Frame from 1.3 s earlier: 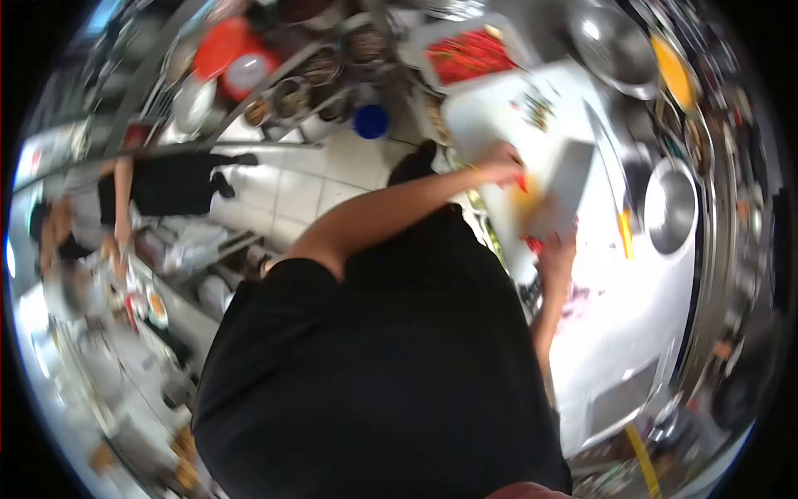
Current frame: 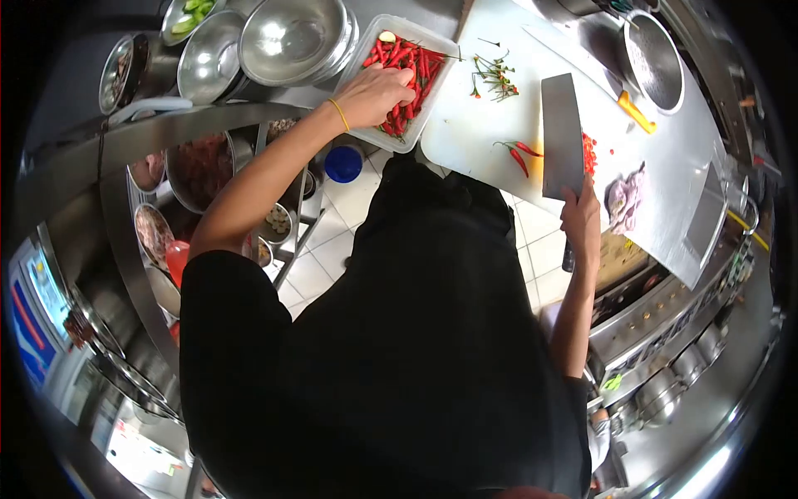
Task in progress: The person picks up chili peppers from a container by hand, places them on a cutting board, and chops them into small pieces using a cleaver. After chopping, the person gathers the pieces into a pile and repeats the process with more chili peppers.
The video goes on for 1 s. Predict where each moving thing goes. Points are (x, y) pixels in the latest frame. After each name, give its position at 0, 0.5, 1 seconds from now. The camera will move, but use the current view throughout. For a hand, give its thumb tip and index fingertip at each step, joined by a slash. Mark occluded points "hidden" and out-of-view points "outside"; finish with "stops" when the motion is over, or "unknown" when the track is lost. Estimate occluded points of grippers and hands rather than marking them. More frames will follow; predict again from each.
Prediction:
red chili pepper: hidden (386, 74) (540, 142)
left hand: (389, 99)/(394, 99) (392, 78)/(395, 68) (534, 135)/(541, 133)

